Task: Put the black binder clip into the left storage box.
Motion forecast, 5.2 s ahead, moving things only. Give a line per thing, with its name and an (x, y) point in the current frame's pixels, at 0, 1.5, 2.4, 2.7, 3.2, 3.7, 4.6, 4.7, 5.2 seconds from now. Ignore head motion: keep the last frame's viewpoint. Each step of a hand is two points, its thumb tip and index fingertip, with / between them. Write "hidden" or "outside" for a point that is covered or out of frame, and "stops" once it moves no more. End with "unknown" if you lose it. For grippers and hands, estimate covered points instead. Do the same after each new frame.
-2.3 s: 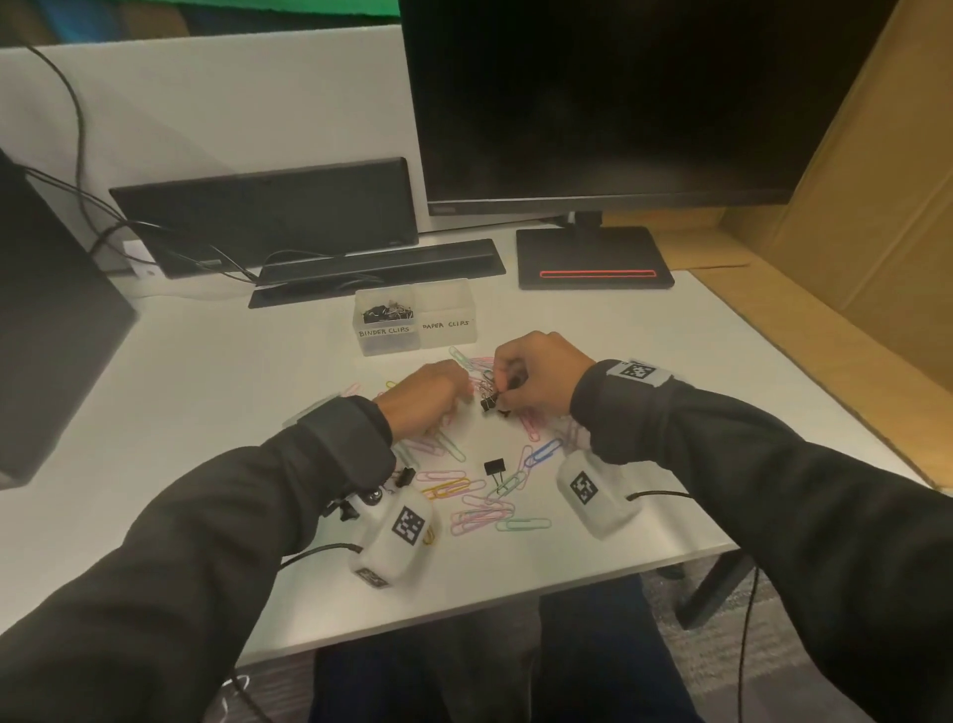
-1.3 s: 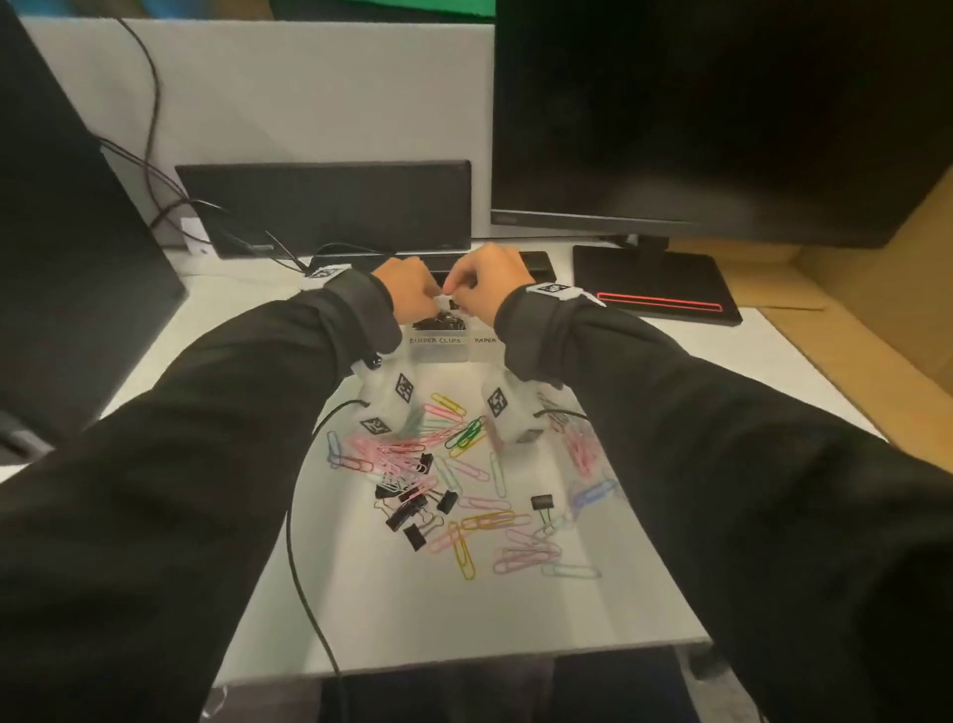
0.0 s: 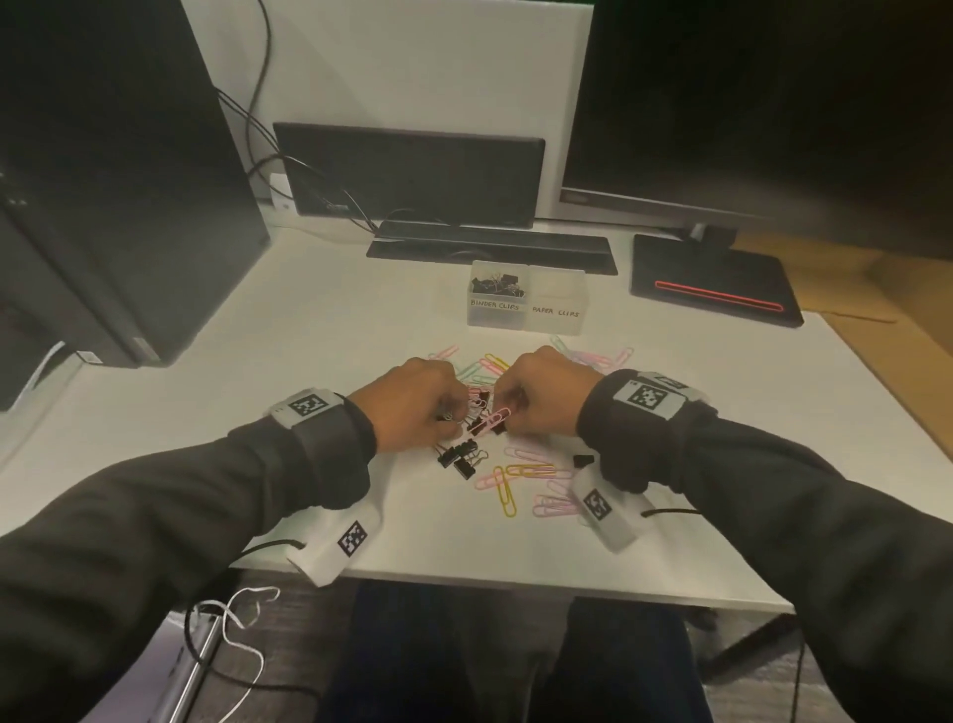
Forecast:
black binder clip: (582, 461) (587, 442) (588, 405) (592, 320) hidden hidden hidden hidden hidden
black binder clip: hidden (477, 426) (475, 425) (475, 425) (475, 425) (475, 425) (475, 425) (475, 425) (493, 345)
left hand: (457, 427)/(458, 426) (462, 468)/(450, 463) (474, 342)/(485, 347) (515, 239)/(521, 245) (485, 269)/(499, 258) (478, 327)/(485, 328) (423, 374)/(435, 373) (442, 386)/(450, 379) (484, 404)/(491, 402)
right hand: (511, 417)/(501, 419) (578, 457)/(550, 440) (570, 430)/(568, 424) (571, 333)/(564, 335) (514, 250)/(511, 247) (522, 307)/(509, 309) (491, 384)/(486, 385) (495, 379)/(493, 386) (532, 274)/(527, 286)

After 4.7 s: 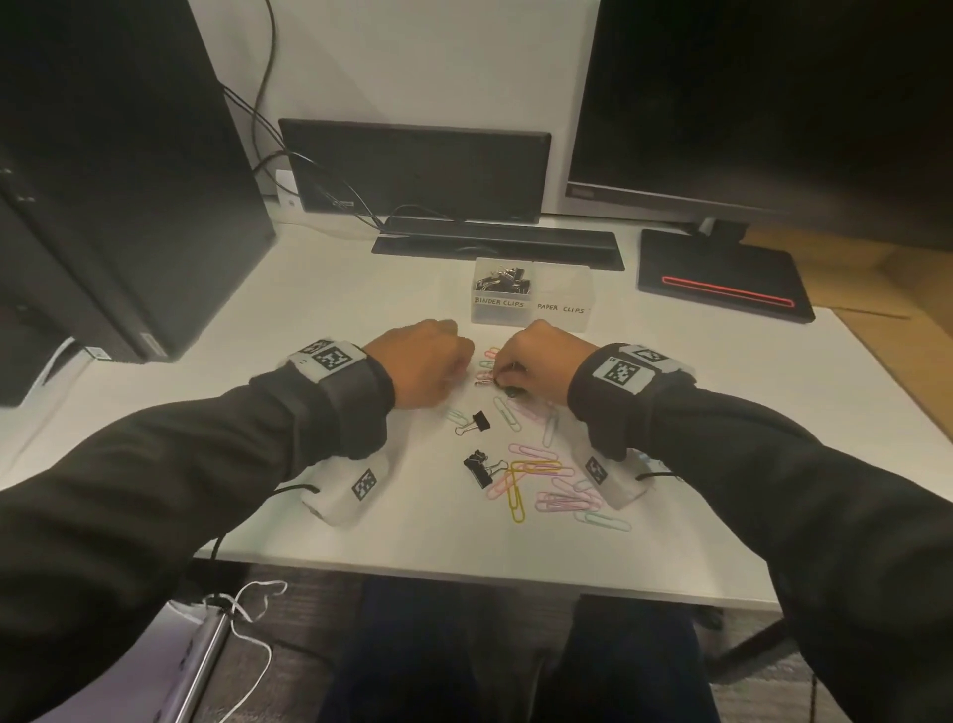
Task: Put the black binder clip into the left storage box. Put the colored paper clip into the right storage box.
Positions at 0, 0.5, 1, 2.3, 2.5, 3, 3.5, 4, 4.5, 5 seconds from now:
black binder clip: (479, 422) (498, 341) (514, 271) hidden hidden hidden hidden hidden hidden hidden
black binder clip: (482, 476) (482, 476) (482, 476) (480, 414) (480, 405) hidden hidden hidden hidden hidden
left hand: (446, 382)/(454, 375) (488, 400)/(495, 398) (504, 263)/(517, 265) (467, 418)/(487, 424) (469, 407)/(488, 403) (497, 246)/(519, 239) (432, 336)/(445, 324) (433, 366)/(433, 362) (452, 373)/(461, 364) (551, 267)/(552, 266)
right hand: (499, 375)/(498, 383) (537, 269)/(532, 281) (537, 283)/(528, 289) (524, 268)/(517, 269) (509, 258)/(501, 263) (585, 281)/(578, 288) (570, 372)/(581, 349) (573, 343)/(568, 344) (567, 273)/(575, 270) (605, 265)/(607, 274)

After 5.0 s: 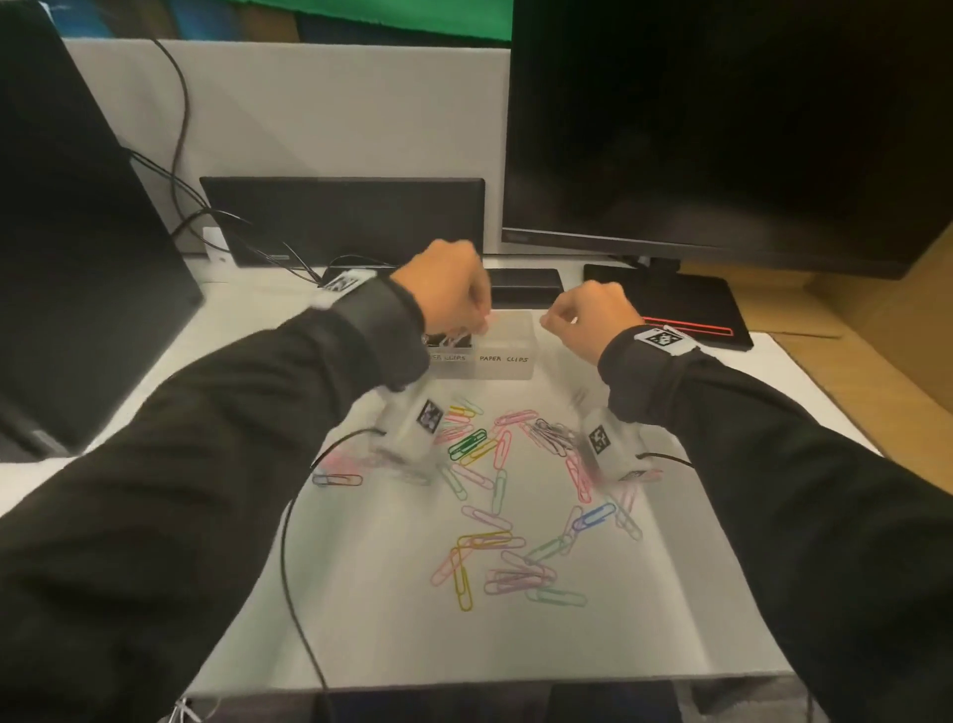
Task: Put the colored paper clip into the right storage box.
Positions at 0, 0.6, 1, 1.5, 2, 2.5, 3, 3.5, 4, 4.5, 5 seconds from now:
red paper clip: hidden hidden (394, 438) (397, 437) (511, 310) hidden hidden hidden hidden hidden hidden
pink paper clip: hidden hidden hidden hidden hidden (497, 419) (501, 304) hidden hidden hidden hidden
left hand: (485, 325)/(485, 323) (518, 307)/(507, 311) (395, 412)/(389, 383) (393, 406)/(395, 396) (504, 320)/(514, 310) (440, 362)/(434, 352) (414, 404)/(402, 407) (408, 420)/(408, 418) (496, 313)/(504, 311) (474, 312)/(480, 322) (445, 442)/(435, 432)
right hand: (543, 314)/(547, 321) (549, 440)/(548, 423) (529, 390)/(512, 390) (499, 322)/(502, 310) (536, 392)/(538, 377) (505, 413)/(497, 406) (519, 309)/(503, 308) (512, 358)/(505, 343) (541, 435)/(528, 423) (545, 418)/(542, 421) (496, 332)/(500, 322)

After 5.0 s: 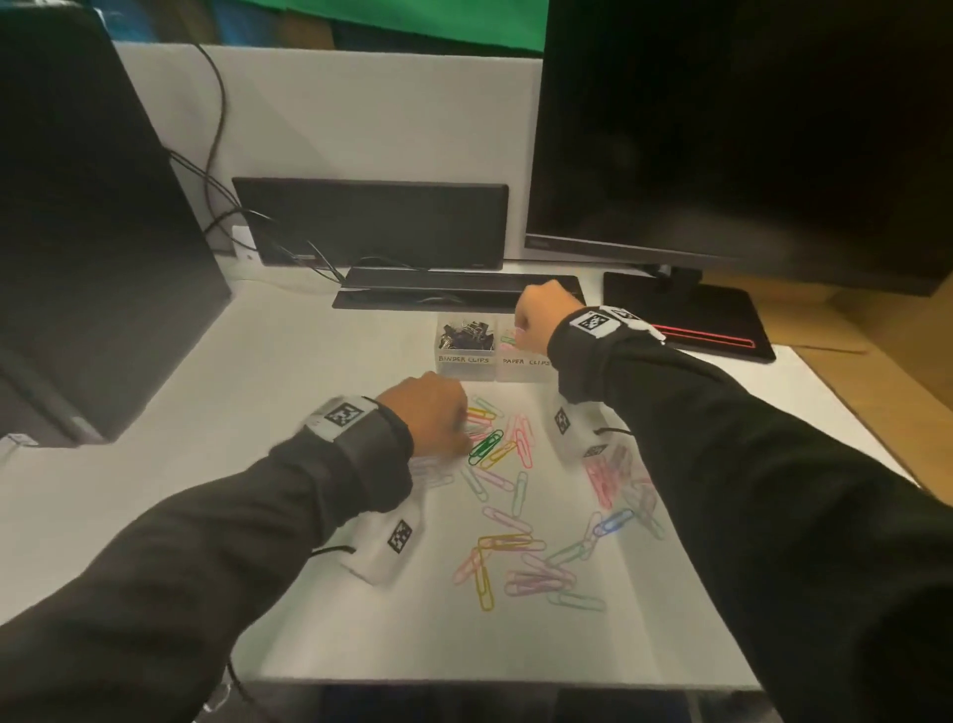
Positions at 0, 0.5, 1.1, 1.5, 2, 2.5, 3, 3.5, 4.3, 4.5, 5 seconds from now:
dark green paper clip: (485, 446) (485, 446) (485, 446) (485, 446) (485, 446) (485, 446) (502, 431) (505, 432) (553, 316) (520, 332) hidden
left hand: (466, 443)/(455, 433) (464, 416)/(465, 416) (517, 322)/(527, 310) (522, 333)/(531, 308) (417, 397)/(415, 379) (393, 476)/(381, 457) (452, 462)/(446, 428) (458, 436)/(465, 430) (513, 315)/(522, 309) (464, 379)/(474, 372) (463, 473)/(448, 462)
right hand: (518, 336)/(522, 327) (501, 448)/(514, 411) (544, 430)/(525, 427) (572, 372)/(548, 373) (522, 294)/(519, 295) (610, 415)/(596, 427) (512, 459)/(480, 413) (524, 435)/(521, 440) (567, 325)/(562, 330) (527, 329)/(535, 322) (527, 434)/(509, 431)

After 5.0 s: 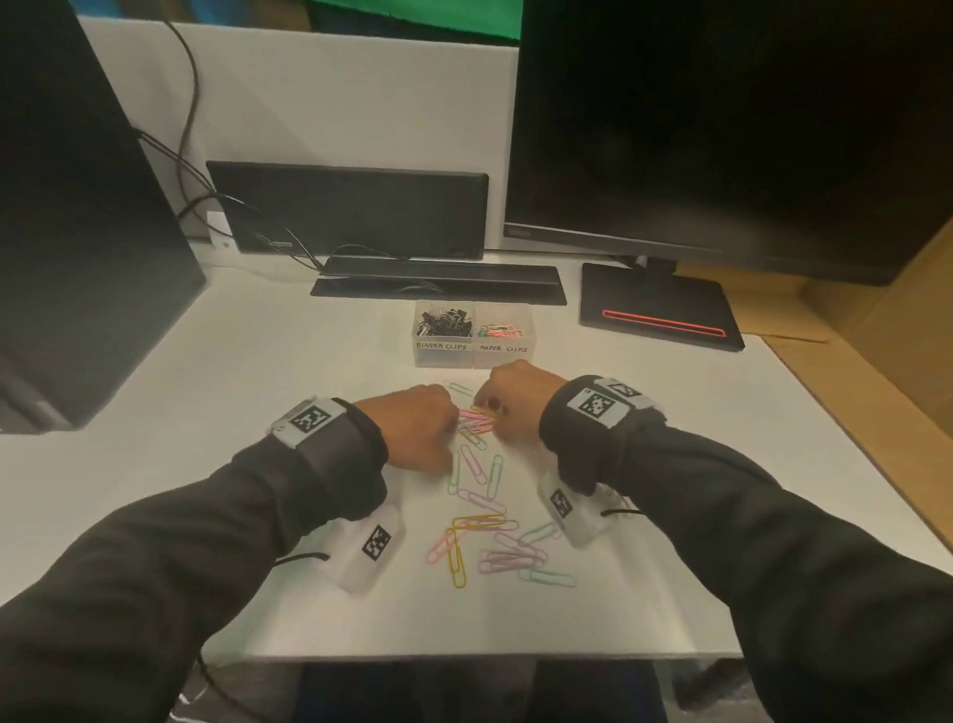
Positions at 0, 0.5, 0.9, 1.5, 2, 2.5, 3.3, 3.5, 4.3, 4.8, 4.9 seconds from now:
left hand: (439, 457)/(424, 446) (421, 427)/(428, 430) (415, 423)/(436, 411) (469, 340)/(477, 336) (516, 326)/(532, 317) (481, 424)/(482, 428) (471, 329)/(484, 337) (500, 289)/(508, 298) (480, 455)/(493, 410) (472, 418)/(478, 422) (471, 414)/(472, 420)
right hand: (503, 419)/(485, 416) (490, 414)/(500, 426) (523, 315)/(527, 334) (584, 363)/(571, 350) (615, 473)/(580, 427) (550, 430)/(549, 438) (497, 322)/(507, 318) (538, 319)/(535, 312) (502, 438)/(517, 425) (518, 417)/(496, 410) (521, 407)/(502, 400)

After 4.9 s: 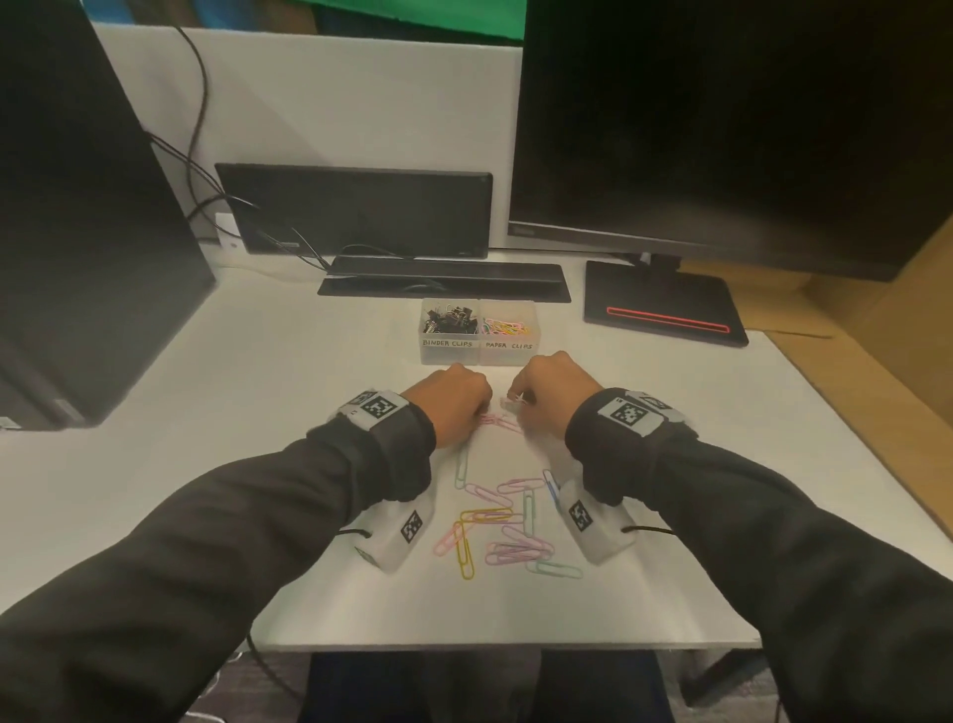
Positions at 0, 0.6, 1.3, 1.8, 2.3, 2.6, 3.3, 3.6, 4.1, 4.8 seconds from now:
blue paper clip: (551, 483) (551, 483) (551, 483) (556, 491) (553, 505) stops
bunch of pink paper clips: hidden (514, 553) (514, 553) (513, 551) (483, 459) (479, 451) (506, 321) hidden hidden hidden
yellow paper clip: (485, 516) (485, 516) (485, 516) (485, 516) (480, 477) (476, 455) (469, 406) (507, 292) hidden hidden
left hand: (477, 409)/(478, 415) (475, 318)/(479, 325) (444, 385)/(487, 370) (430, 445)/(427, 452) (467, 455)/(449, 463) (452, 444)/(453, 447) (454, 411)/(449, 421) (494, 303)/(495, 307) (514, 302)/(513, 301) (459, 428)/(459, 426)
right hand: (526, 403)/(508, 396) (501, 310)/(510, 301) (506, 431)/(499, 409) (531, 539)/(512, 467) (504, 462)/(504, 463) (511, 439)/(502, 447) (502, 314)/(516, 306) (550, 300)/(549, 304) (534, 398)/(549, 398) (520, 434)/(516, 438)

